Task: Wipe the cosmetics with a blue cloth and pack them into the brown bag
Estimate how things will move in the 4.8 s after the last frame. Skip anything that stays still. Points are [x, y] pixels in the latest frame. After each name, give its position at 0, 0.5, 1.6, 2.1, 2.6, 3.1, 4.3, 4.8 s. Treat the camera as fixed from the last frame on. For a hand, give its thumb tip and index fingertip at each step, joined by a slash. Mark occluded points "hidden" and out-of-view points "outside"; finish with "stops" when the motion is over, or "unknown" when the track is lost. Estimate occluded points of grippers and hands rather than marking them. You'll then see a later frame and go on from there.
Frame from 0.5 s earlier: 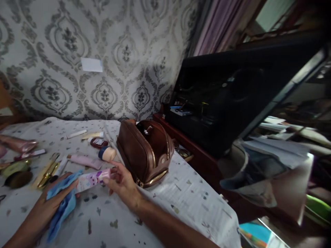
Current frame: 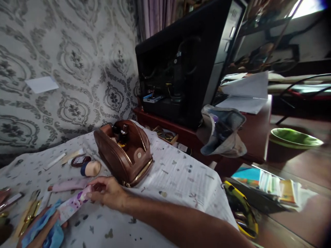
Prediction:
blue cloth: [48, 234] [51, 232] [47, 236] [44, 237] [47, 236] [44, 236] [61, 229] [75, 237]
white and purple cosmetic tube: [75, 203] [77, 204] [74, 205] [69, 210] [64, 214] [62, 213] [68, 204] [94, 198]
right hand: [80, 197]/[86, 189] [81, 193]/[89, 192] [78, 199]/[87, 195] [74, 199]/[87, 200] [70, 205]/[91, 202] [70, 206]/[83, 198] [76, 193]/[86, 185] [97, 197]/[99, 187]

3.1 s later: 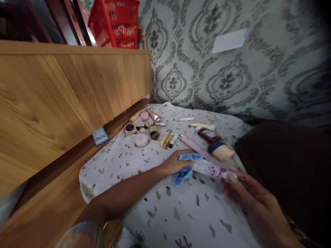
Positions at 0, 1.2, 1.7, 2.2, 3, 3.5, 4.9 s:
blue cloth: [186, 166] [195, 174] [213, 197] [319, 212] outside outside outside
white and purple cosmetic tube: [214, 171] [229, 174] [274, 206] hidden hidden hidden outside
left hand: [202, 164]/[199, 161] [196, 170]/[199, 173] [218, 195]/[226, 191] [322, 205]/outside [328, 208]/outside outside outside
right hand: [224, 174]/[223, 175] [251, 175]/[242, 172] outside unknown

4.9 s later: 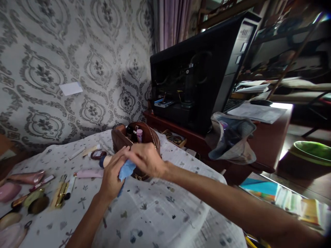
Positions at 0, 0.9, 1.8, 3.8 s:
blue cloth: [126, 169] [105, 196] [106, 198] [6, 219]
left hand: [125, 165]/[133, 152] [99, 202]/[109, 180] [104, 198]/[106, 194] [8, 221]/[6, 228]
right hand: [123, 151]/[128, 162] [104, 187]/[104, 192] [101, 184]/[112, 194] [101, 187]/[110, 197]

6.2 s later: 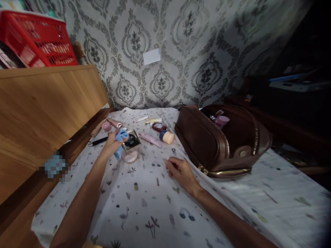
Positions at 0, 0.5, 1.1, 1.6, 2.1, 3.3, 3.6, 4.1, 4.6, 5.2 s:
blue cloth: [121, 141] [145, 161] [144, 146] [157, 154] [160, 152] [149, 157] [147, 157] [164, 160] [147, 167] [149, 166]
square gold and black compact: [131, 141] [157, 162] [155, 161] [156, 163] [158, 163] [160, 155] [163, 156] [164, 163] [160, 158] [162, 162]
left hand: [130, 136]/[126, 135] [154, 153]/[152, 157] [149, 148]/[144, 136] [156, 175]/[159, 152] [160, 174]/[162, 146] [157, 160]/[155, 149] [148, 146]/[150, 142] [160, 160]/[169, 153] [150, 154]/[151, 159] [151, 156]/[157, 154]
right hand: [163, 159]/[169, 172] [164, 162]/[162, 156] [164, 166]/[160, 156] [163, 169]/[160, 156] [161, 164]/[160, 154] [164, 162]/[164, 151] [165, 163]/[164, 158] [164, 165]/[164, 161] [165, 162]/[166, 160] [168, 161]/[164, 153]

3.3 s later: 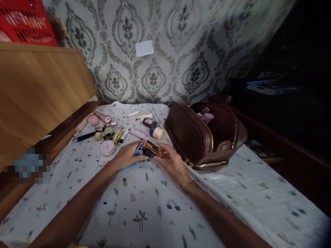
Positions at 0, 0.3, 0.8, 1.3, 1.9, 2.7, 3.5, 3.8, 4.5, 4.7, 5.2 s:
blue cloth: [139, 152] [137, 152] [154, 155] [136, 162] [138, 161] [140, 155] [132, 161] [133, 164] [136, 166] [143, 167] [142, 165]
square gold and black compact: [150, 149] [152, 151] [154, 158] [150, 152] [152, 156] [148, 159] [146, 156] [148, 155] [155, 147] stops
left hand: [146, 155]/[145, 144] [137, 141]/[140, 137] [150, 154]/[159, 148] [139, 149]/[140, 153] [141, 151]/[147, 149] [141, 145]/[146, 143] [136, 141]/[141, 143] [139, 148]/[141, 151] [143, 145]/[146, 142] [154, 160]/[145, 136] [148, 151]/[148, 140]
right hand: [154, 156]/[154, 146] [154, 157]/[153, 153] [153, 159]/[153, 155] [154, 157]/[156, 154] [157, 155]/[153, 148] [149, 162]/[148, 150] [149, 162]/[147, 151] [151, 159]/[150, 147] [161, 149]/[163, 144] stops

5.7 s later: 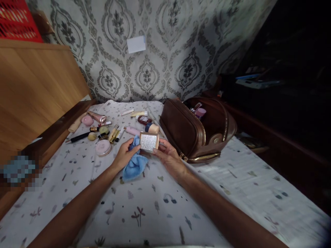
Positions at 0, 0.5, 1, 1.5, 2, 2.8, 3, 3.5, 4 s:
blue cloth: [134, 163] [134, 162] [136, 163] [135, 165] [135, 167] [136, 167] [136, 167] [139, 165] [146, 150]
square gold and black compact: [149, 143] [151, 149] [148, 153] [148, 156] [149, 156] [151, 151] [150, 151] [155, 149] [166, 136]
left hand: [141, 145]/[141, 145] [139, 147]/[140, 145] [144, 148]/[145, 140] [145, 150]/[143, 151] [145, 149]/[143, 150] [145, 148]/[144, 147] [146, 148]/[146, 148] [145, 146]/[144, 150] [153, 132]/[156, 135]
right hand: [153, 149]/[155, 140] [155, 147]/[155, 139] [151, 151]/[151, 141] [151, 151]/[149, 142] [151, 150]/[149, 144] [143, 164]/[153, 141] [142, 170]/[154, 140] [149, 157]/[156, 138] [160, 144]/[168, 125]

